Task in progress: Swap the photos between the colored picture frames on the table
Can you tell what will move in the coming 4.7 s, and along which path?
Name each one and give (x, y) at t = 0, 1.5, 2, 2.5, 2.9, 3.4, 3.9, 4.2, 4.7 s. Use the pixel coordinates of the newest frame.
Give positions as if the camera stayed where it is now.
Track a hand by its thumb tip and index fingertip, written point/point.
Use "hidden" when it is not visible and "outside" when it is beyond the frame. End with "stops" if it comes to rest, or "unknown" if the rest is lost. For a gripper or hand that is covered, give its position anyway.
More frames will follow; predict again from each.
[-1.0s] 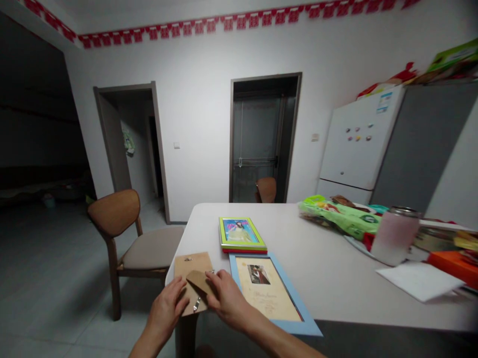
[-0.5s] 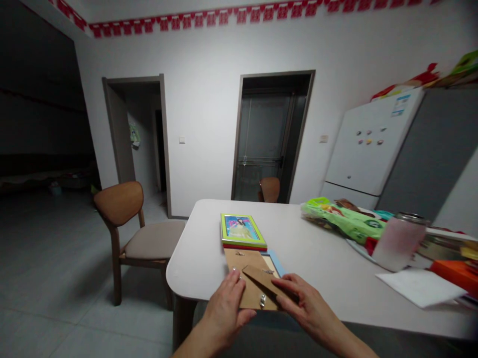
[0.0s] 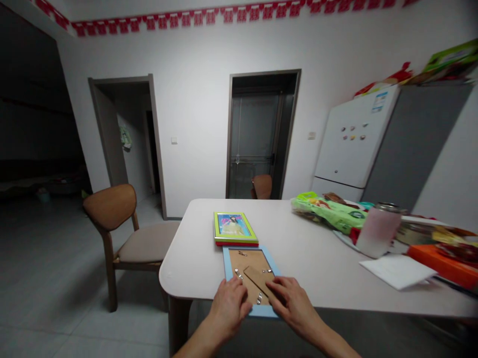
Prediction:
light blue picture frame: (254, 279) (253, 279) (254, 280) (252, 279) (253, 288) (252, 288) (257, 288) (264, 292) (285, 253)
brown backing board with stand: (252, 277) (252, 276) (252, 276) (250, 274) (251, 288) (251, 288) (254, 288) (262, 290) hidden
right hand: (271, 294)/(265, 283) (267, 292)/(259, 290) (259, 297)/(249, 290) (241, 282)/(235, 285) (244, 258)/(244, 261) (245, 257)/(247, 259) (247, 256)/(249, 258) (256, 249)/(255, 254) (288, 279)/(274, 276)

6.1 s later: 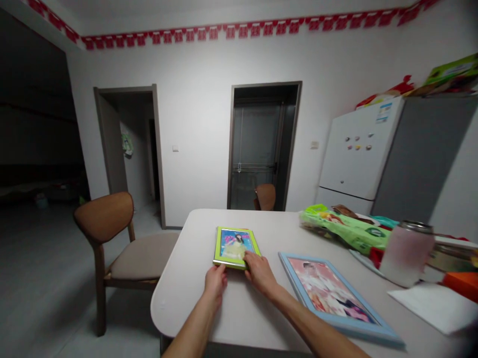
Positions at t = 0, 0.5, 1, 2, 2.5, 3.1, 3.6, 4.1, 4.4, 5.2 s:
lime green picture frame: (237, 247) (233, 283) (262, 308) (259, 324) (257, 328) (255, 322) (254, 324) (258, 326) (256, 322) (267, 337)
brown backing board with stand: hidden hidden outside (265, 342) (258, 344) (253, 338) (251, 333) (256, 338) (255, 341) (239, 325)
photo of woman in gown with beige backing paper: (237, 246) (233, 280) hidden hidden hidden hidden hidden hidden hidden hidden
left hand: (224, 261)/(226, 261) (218, 300)/(216, 290) outside/(279, 328) (245, 345)/(243, 311) (228, 327)/(226, 295) (228, 325)/(226, 295) (227, 327)/(225, 295) (226, 326)/(226, 295) (227, 327)/(226, 294) (220, 294)/(222, 288)
right hand: (250, 272)/(243, 262) (248, 304)/(245, 281) (280, 290)/(273, 269) (282, 317)/(274, 302) (272, 306)/(264, 297) (232, 310)/(232, 311) (244, 281)/(243, 284) (247, 300)/(241, 287) (255, 346)/(249, 340) (246, 309)/(240, 299)

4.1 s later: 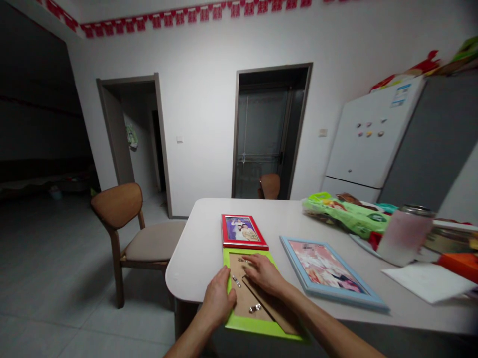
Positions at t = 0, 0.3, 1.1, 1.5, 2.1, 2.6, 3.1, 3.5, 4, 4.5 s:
lime green picture frame: (258, 289) (256, 287) (265, 296) (258, 290) (263, 288) (273, 279) (265, 292) (262, 292) (263, 288) (263, 288)
brown backing board with stand: (255, 286) (254, 286) (241, 272) (198, 276) stops
photo of woman in gown with beige backing paper: hidden hidden hidden (252, 286) (258, 283) (250, 275) (220, 284) (221, 285) (229, 280) (267, 255)
left hand: (231, 291)/(230, 267) (232, 291)/(230, 267) (225, 265)/(227, 261) (188, 264)/(189, 268) (245, 305)/(239, 280) (269, 302)/(267, 266) (200, 289)/(196, 269) (203, 288)/(200, 272) (218, 282)/(222, 276) (266, 304)/(272, 273)
right hand: (249, 271)/(243, 261) (255, 305)/(250, 300) (247, 275)/(243, 269) (279, 281)/(277, 268) (280, 275)/(276, 258) (274, 266)/(270, 245) (286, 279)/(281, 271) (276, 280)/(272, 270) (246, 279)/(239, 267) (263, 262)/(254, 254)

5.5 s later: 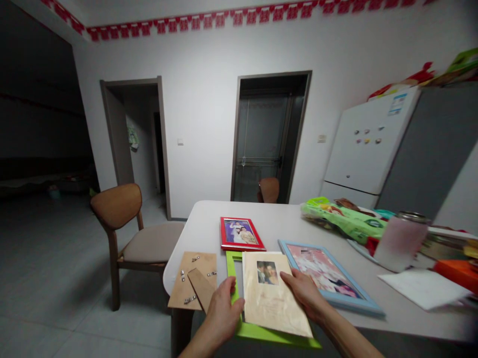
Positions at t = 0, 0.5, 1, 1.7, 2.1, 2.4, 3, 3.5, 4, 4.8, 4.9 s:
brown backing board with stand: (195, 280) (195, 280) (195, 280) (195, 280) (197, 274) (219, 280) (254, 284) (256, 286) stops
photo of woman in gown with beige backing paper: (264, 286) (266, 286) (261, 284) (254, 285) (253, 276) stops
left hand: (240, 300)/(237, 279) (257, 342)/(244, 294) (249, 350)/(244, 292) (223, 334)/(224, 291) (181, 303)/(187, 281) (211, 308)/(213, 283) (251, 320)/(248, 307) (256, 339)/(250, 304) (257, 341)/(250, 301) (254, 341)/(250, 306) (255, 341)/(250, 307)

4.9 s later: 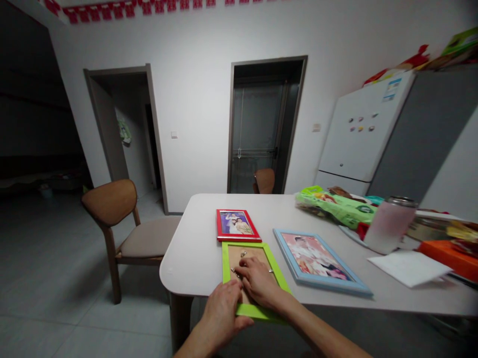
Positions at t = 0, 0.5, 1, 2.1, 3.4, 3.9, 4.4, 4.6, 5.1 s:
lime green picture frame: (255, 277) (253, 281) (252, 282) (276, 251) (316, 256) stops
red picture frame: (237, 224) (237, 224) (237, 224) (237, 224) (237, 223) (245, 242) (251, 277) (249, 283) (251, 283)
left hand: (250, 326)/(245, 295) (250, 330)/(243, 291) (250, 336)/(242, 290) (285, 270)/(279, 262) unknown
right hand: (243, 277)/(236, 275) (242, 264)/(240, 267) (241, 249)/(243, 252) (277, 272)/(261, 266) (242, 244)/(238, 234) (240, 247)/(238, 236) (269, 260)/(271, 245) (268, 277)/(263, 259) (271, 278)/(264, 270)

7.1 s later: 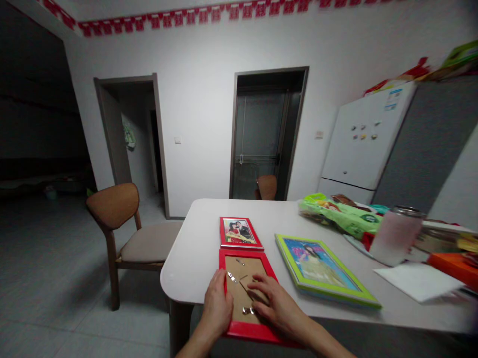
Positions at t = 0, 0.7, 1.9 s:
red picture frame: (252, 290) (258, 307) (257, 283)
brown backing board with stand: (250, 288) (234, 271) (197, 279)
beige paper insert with small photo: hidden (256, 318) (248, 276)
left hand: (228, 293)/(231, 270) (218, 262)/(220, 267) (270, 317)/(259, 272)
right hand: (255, 303)/(248, 290) (243, 277)/(238, 263) (267, 265)/(272, 247)

